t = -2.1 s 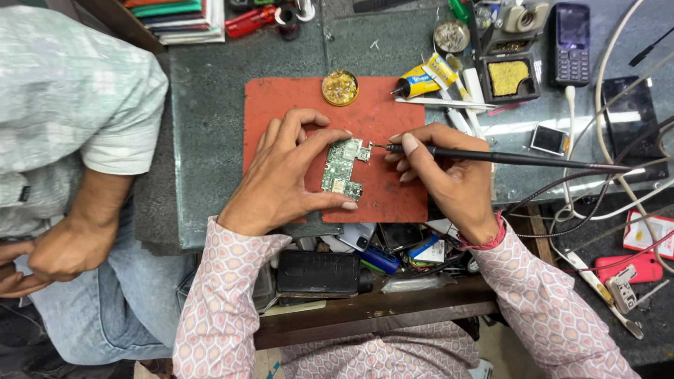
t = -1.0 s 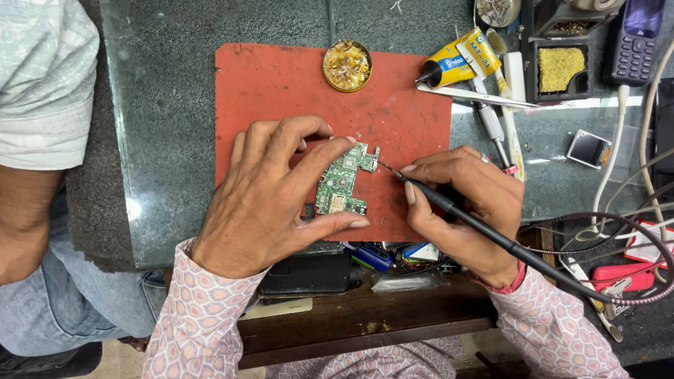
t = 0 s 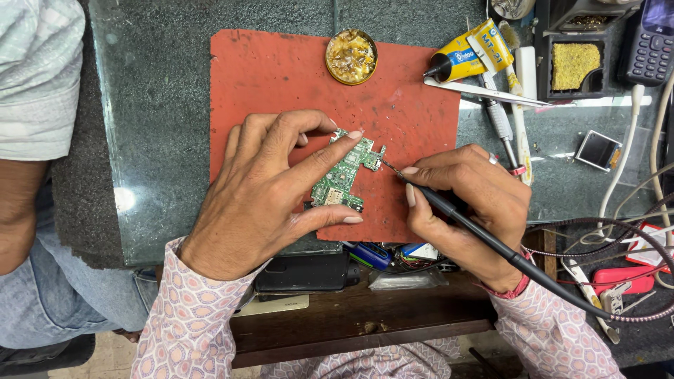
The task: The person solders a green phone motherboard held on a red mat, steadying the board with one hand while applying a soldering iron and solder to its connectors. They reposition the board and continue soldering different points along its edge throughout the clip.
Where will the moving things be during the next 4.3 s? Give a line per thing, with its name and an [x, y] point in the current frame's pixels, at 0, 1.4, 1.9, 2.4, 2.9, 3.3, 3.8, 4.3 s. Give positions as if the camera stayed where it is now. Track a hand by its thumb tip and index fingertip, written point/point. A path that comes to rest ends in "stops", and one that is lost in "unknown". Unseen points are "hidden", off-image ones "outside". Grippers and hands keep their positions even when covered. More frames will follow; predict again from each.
green phone motherboard: [341, 175] [348, 162] stops
left hand: [354, 227]/[353, 139] [349, 213]/[355, 142] stops

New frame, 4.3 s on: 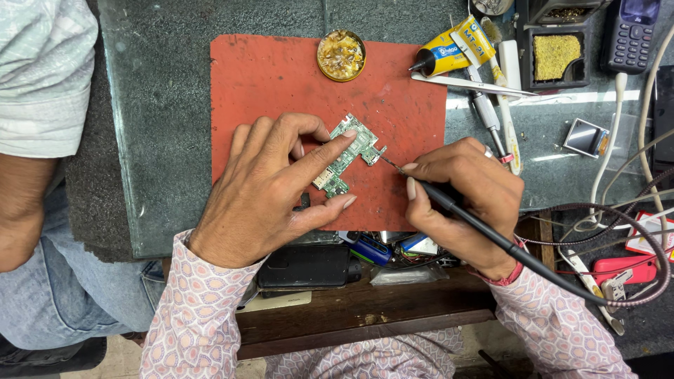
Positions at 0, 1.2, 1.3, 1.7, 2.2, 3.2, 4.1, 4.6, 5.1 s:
black soldering iron: [476, 222] [522, 189] [521, 189] [521, 189] [522, 190] [520, 189] [521, 188] [523, 184] [526, 183]
right hand: [412, 180]/[418, 173] [423, 170]/[423, 158] [423, 170]/[424, 158] [424, 171]/[423, 159] [423, 172]/[424, 160] [424, 170]/[424, 158] [424, 169]/[424, 158] [428, 169]/[426, 159] [436, 162]/[435, 152]

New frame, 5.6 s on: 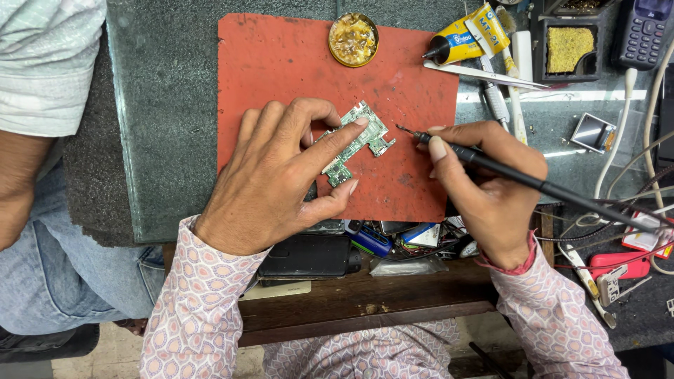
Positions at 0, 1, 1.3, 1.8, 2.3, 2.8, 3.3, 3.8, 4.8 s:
green phone motherboard: [350, 142] [352, 134] [352, 130] [354, 122] [352, 123] [354, 129] stops
black soldering iron: [518, 176] [445, 223] [443, 233] [445, 241] [523, 176] [563, 172] [554, 178] [555, 169] [556, 170]
left hand: [350, 190]/[362, 127] [349, 179]/[360, 119] [352, 170]/[360, 113] [352, 161]/[360, 105] [351, 163]/[360, 106] [352, 172]/[360, 114] stops
right hand: [439, 145]/[440, 140] [415, 177]/[411, 164] [416, 188]/[400, 180] [416, 198]/[403, 189] [452, 139]/[456, 131] [478, 155]/[485, 149] [467, 159]/[474, 152] [473, 157]/[485, 150] [471, 156]/[479, 150]

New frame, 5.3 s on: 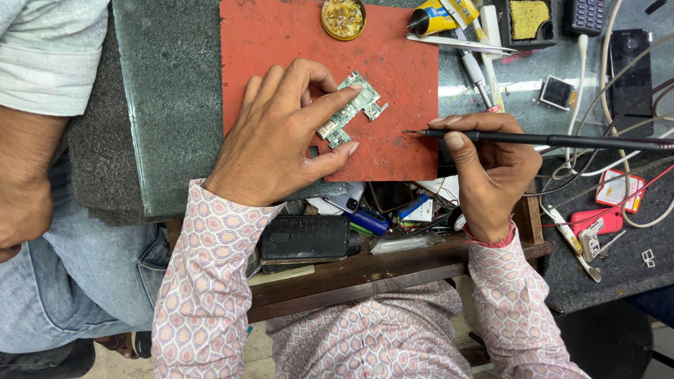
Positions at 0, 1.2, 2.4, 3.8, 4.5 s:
green phone motherboard: [348, 109] [350, 118] [348, 114] [335, 108] [334, 107]
black soldering iron: [527, 139] [454, 63] [502, 33] [449, 170] [446, 172]
left hand: [347, 152]/[353, 93] [352, 161]/[355, 103] [351, 156]/[352, 98] [341, 152]/[339, 86] [338, 150]/[339, 85]
right hand: [452, 132]/[458, 125] [398, 37]/[399, 28] [494, 13]/[462, 29] [417, 151]/[408, 124] [413, 152]/[401, 128]

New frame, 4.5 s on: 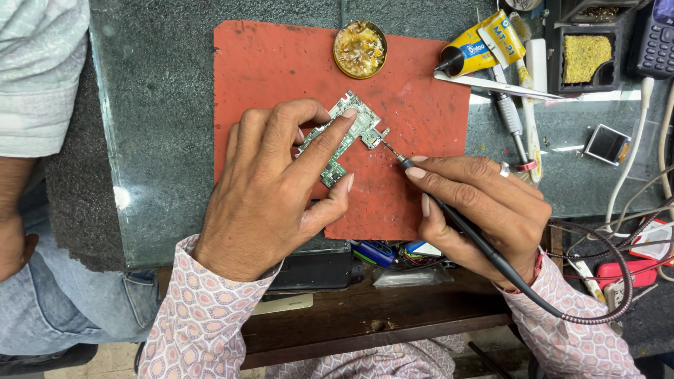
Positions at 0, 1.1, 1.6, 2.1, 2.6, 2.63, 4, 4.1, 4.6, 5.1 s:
green phone motherboard: [342, 139] [342, 138] [343, 138] [341, 137] [342, 136] [341, 137] [350, 159] stops
left hand: [345, 184]/[349, 117] [346, 183]/[350, 116] [347, 183]/[349, 117] [345, 182]/[348, 116] [344, 182]/[349, 116] [345, 182]/[349, 115] [362, 211]/[357, 138] stops

